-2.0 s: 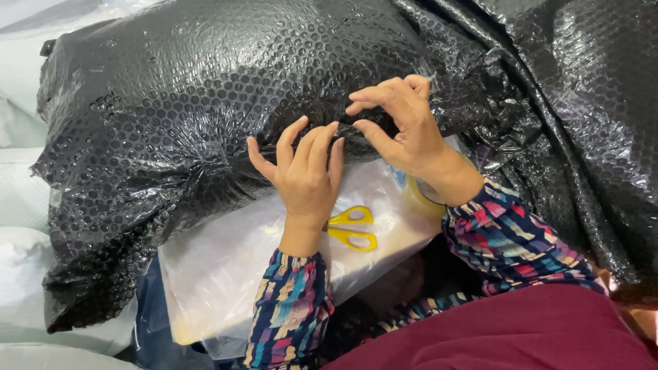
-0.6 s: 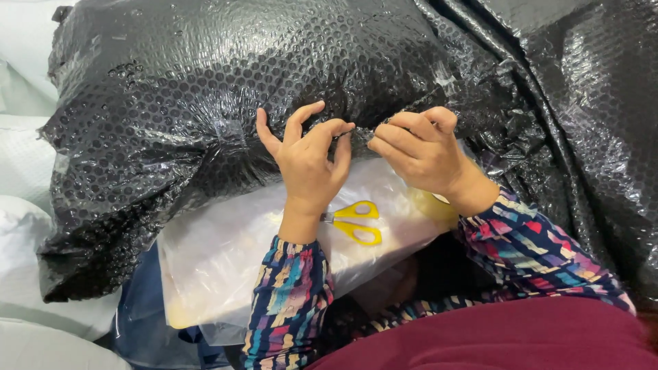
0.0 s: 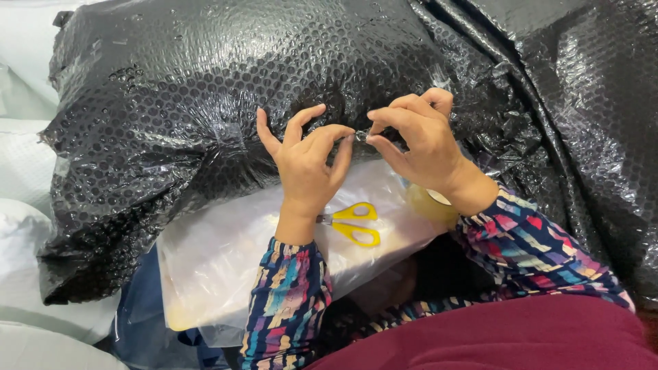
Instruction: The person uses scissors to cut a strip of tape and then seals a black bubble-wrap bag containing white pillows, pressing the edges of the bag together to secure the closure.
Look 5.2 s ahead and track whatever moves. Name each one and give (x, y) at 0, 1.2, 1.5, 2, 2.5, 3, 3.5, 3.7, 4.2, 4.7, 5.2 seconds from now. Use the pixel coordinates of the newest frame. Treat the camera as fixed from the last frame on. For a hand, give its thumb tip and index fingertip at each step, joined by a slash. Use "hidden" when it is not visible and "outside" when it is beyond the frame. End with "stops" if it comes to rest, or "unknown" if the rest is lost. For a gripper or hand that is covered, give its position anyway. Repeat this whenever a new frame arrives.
black bubble-wrap package: (252, 90) (258, 87) (261, 86) (264, 85) (265, 82) (264, 82) (269, 79) (266, 79) (262, 77) (259, 75) (256, 76)
left hand: (348, 133)/(351, 131) (362, 124)/(362, 107) (362, 126)/(363, 117) (366, 124)/(366, 119) (371, 123)/(368, 126) (357, 103)/(354, 104) (360, 104)/(354, 104) (361, 119)/(351, 99) (348, 112)/(331, 85) (343, 94)/(323, 86) (338, 88)/(316, 80)
right hand: (369, 129)/(368, 117) (378, 122)/(368, 97) (379, 123)/(376, 92) (382, 125)/(378, 93) (374, 119)/(374, 87) (381, 99)/(376, 82) (370, 106)/(371, 67) (370, 98)/(369, 66) (363, 85)/(365, 61) (359, 78)/(353, 47) (363, 74)/(359, 33)

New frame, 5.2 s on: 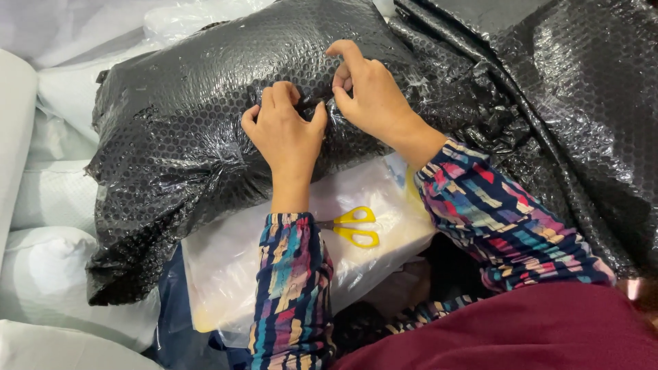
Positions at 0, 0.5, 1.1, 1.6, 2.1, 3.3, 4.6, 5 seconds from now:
black bubble-wrap package: (257, 101) (259, 101) (265, 100) (265, 100) (265, 97) (248, 117) (252, 111) (262, 119)
left hand: (319, 104)/(298, 99) (307, 105)/(295, 103) (372, 157)/(357, 136) (304, 184)/(305, 179) (248, 175)/(206, 155) (245, 186)/(187, 167) (219, 239)/(176, 212) (247, 298)/(245, 281)
right hand: (339, 89)/(329, 55) (336, 87)/(334, 57) (358, 113)/(343, 100) (315, 173)/(307, 160) (366, 152)/(353, 101) (382, 73)/(372, 21) unknown

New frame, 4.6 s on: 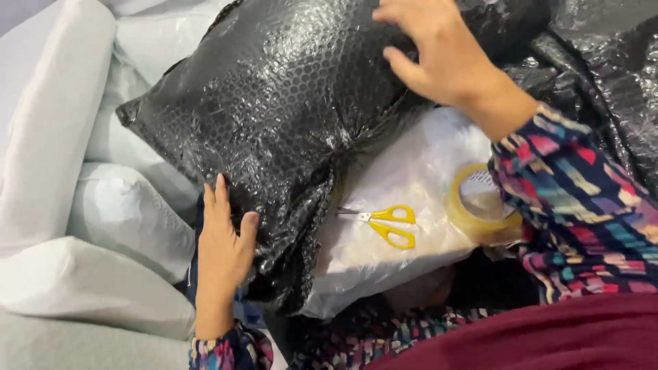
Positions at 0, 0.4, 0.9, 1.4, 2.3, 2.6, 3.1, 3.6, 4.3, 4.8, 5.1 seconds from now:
black bubble-wrap package: (303, 87) (310, 101) (305, 104) (306, 107) (282, 133) (276, 134) (298, 122) (291, 119) (303, 100) (279, 122) (283, 129)
left hand: (254, 211)/(219, 177) (271, 269)/(271, 255) (289, 248)/(292, 245) (277, 247)/(282, 240) (271, 290)/(246, 280) (231, 293)/(235, 289) (217, 271)/(222, 268) (214, 262)/(216, 257) (217, 255)/(218, 241) (215, 271)/(225, 270) (224, 263)/(216, 249)

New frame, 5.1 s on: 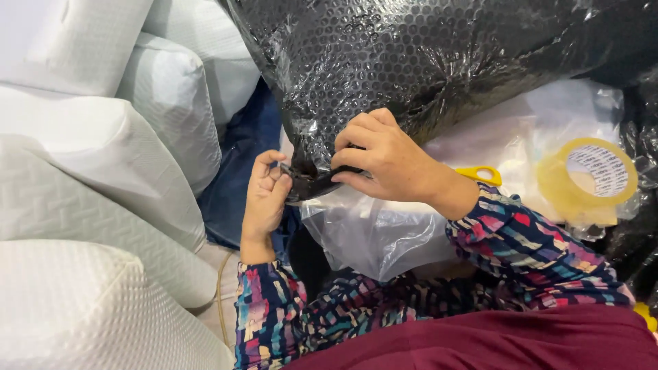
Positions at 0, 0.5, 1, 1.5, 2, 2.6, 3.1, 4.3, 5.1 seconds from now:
black bubble-wrap package: (406, 39) (392, 46) (392, 48) (416, 32) (414, 25) (422, 35) (461, 13) (461, 13) (411, 54)
left hand: (288, 176)/(283, 159) (303, 175)/(290, 171) (314, 183)/(306, 181) (301, 175)/(303, 170) (314, 176)/(322, 173) (326, 205)/(304, 194) (448, 208)/(446, 202) (484, 187)/(486, 184) (368, 203)/(375, 212)
right hand: (330, 176)/(332, 164) (302, 188)/(317, 178) (320, 169)/(322, 150) (391, 121)/(398, 118) (415, 98)/(413, 104) (417, 170)/(408, 154) (456, 191)/(437, 156) (490, 177)/(469, 140) (396, 189)/(394, 177)

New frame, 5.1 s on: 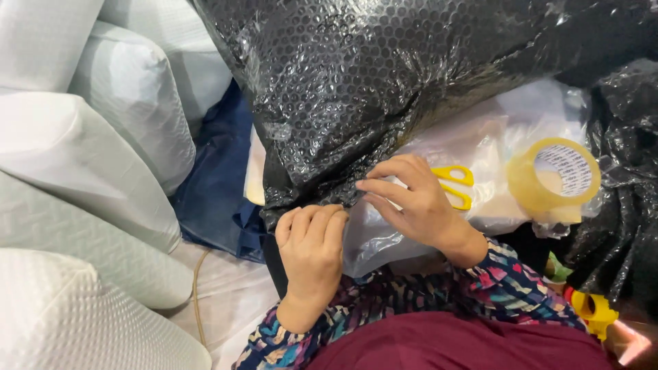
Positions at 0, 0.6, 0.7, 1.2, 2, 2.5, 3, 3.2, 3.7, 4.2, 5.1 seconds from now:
left hand: (337, 209)/(344, 218) (346, 209)/(346, 216) (347, 209)/(347, 216) (332, 198)/(339, 197) (332, 199)/(337, 204) (333, 199)/(336, 206) (324, 195)/(327, 201) (329, 198)/(331, 203) (338, 201)/(340, 196) (377, 207)/(376, 201) (330, 219)/(315, 204)
right hand: (366, 193)/(362, 182) (362, 191)/(360, 186) (362, 190)/(360, 183) (363, 193)/(360, 188) (347, 192)/(347, 192) (341, 193)/(347, 191) (375, 188)/(377, 190) (365, 188)/(365, 187) (376, 192)/(377, 189) (373, 193)/(378, 196) (374, 193)/(367, 189)

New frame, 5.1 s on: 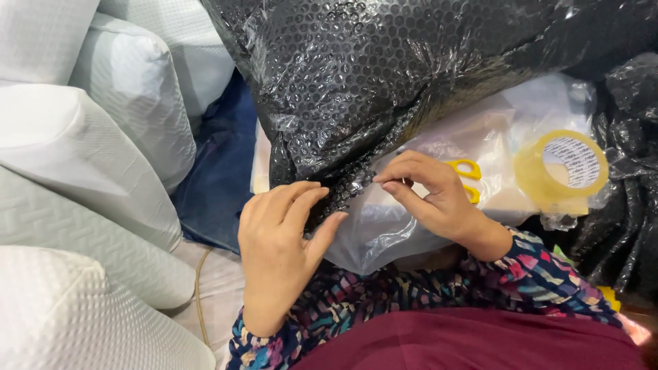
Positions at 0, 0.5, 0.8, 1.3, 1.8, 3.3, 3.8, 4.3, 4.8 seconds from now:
left hand: (343, 209)/(327, 194) (349, 209)/(336, 176) (339, 200)/(337, 176) (338, 188)/(342, 185) (327, 179)/(332, 174) (333, 178)/(332, 168) (334, 172)/(333, 180) stops
right hand: (385, 183)/(378, 180) (365, 183)/(362, 167) (367, 181)/(362, 170) (367, 173)/(365, 172) (358, 157)/(358, 161) (365, 175)/(370, 183) (348, 172)/(348, 170) stops

